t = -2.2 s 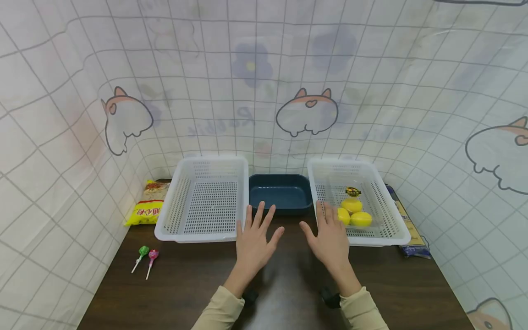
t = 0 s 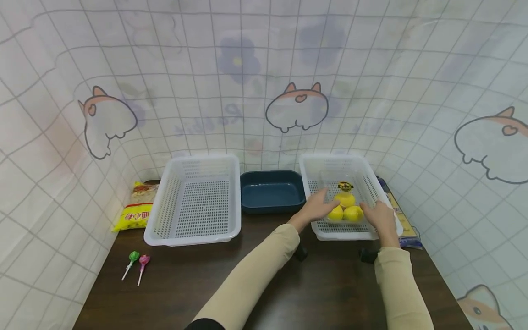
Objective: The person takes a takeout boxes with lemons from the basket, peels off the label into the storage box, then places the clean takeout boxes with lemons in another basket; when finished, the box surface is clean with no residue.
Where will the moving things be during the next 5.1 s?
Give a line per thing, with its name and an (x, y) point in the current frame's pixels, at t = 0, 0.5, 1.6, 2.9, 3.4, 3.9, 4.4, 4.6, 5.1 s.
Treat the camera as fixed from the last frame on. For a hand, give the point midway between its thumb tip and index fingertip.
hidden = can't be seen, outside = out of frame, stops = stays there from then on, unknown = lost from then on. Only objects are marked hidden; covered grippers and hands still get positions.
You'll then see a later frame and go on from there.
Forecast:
clear plastic takeout box with lemons: (343, 196) (343, 196) (344, 196) (343, 178) (326, 183) (303, 204) (282, 229) (280, 238) (278, 248)
black and yellow label sticker: (346, 186) (346, 186) (347, 186) (346, 167) (329, 171) (305, 189) (284, 216) (283, 225) (279, 236)
left hand: (330, 192) (335, 192) (326, 199) (321, 182) (302, 188) (278, 209) (260, 238) (259, 247) (256, 259)
right hand: (364, 202) (364, 206) (365, 207) (368, 188) (350, 195) (324, 214) (306, 245) (303, 249) (300, 257)

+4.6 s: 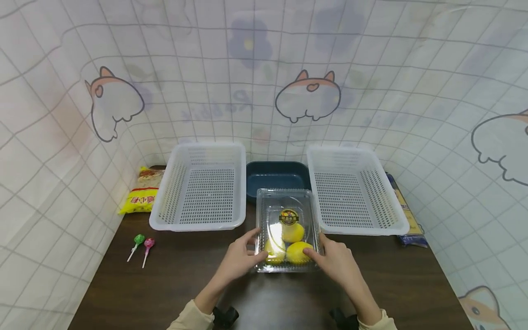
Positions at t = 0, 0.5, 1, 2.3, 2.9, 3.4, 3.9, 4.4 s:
clear plastic takeout box with lemons: (285, 230) (283, 240) stops
black and yellow label sticker: (289, 217) (284, 229) (282, 231) (281, 232) (281, 233) (281, 232) (276, 223) (277, 208)
left hand: (264, 238) (260, 249) (259, 251) stops
right hand: (308, 242) (304, 250) (302, 250) (270, 222) (273, 227) (274, 227) (273, 215) (276, 201)

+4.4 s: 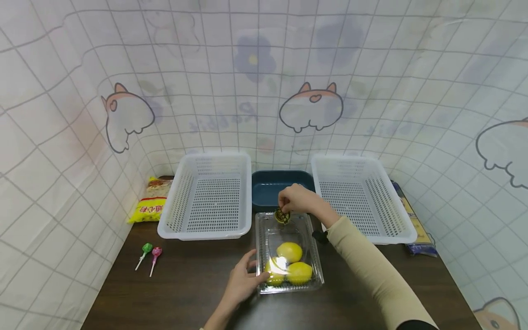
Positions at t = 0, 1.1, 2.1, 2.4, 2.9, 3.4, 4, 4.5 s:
black and yellow label sticker: (282, 215) (292, 185) (292, 195) stops
right hand: (281, 209) (291, 179) (291, 187) (289, 185) (287, 183) (288, 176) (299, 204) (310, 239)

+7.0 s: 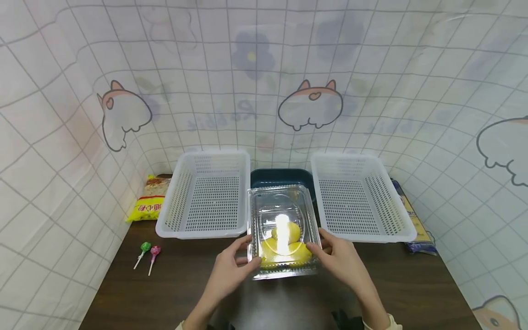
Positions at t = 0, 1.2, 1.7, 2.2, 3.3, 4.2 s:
clear plastic takeout box with lemons: (283, 230) (237, 191) (221, 186) (211, 186) (212, 198) (213, 198)
left hand: (258, 244) (208, 200) (195, 192) (187, 193) (190, 202) (189, 196)
right hand: (309, 232) (265, 200) (250, 188) (238, 184) unknown

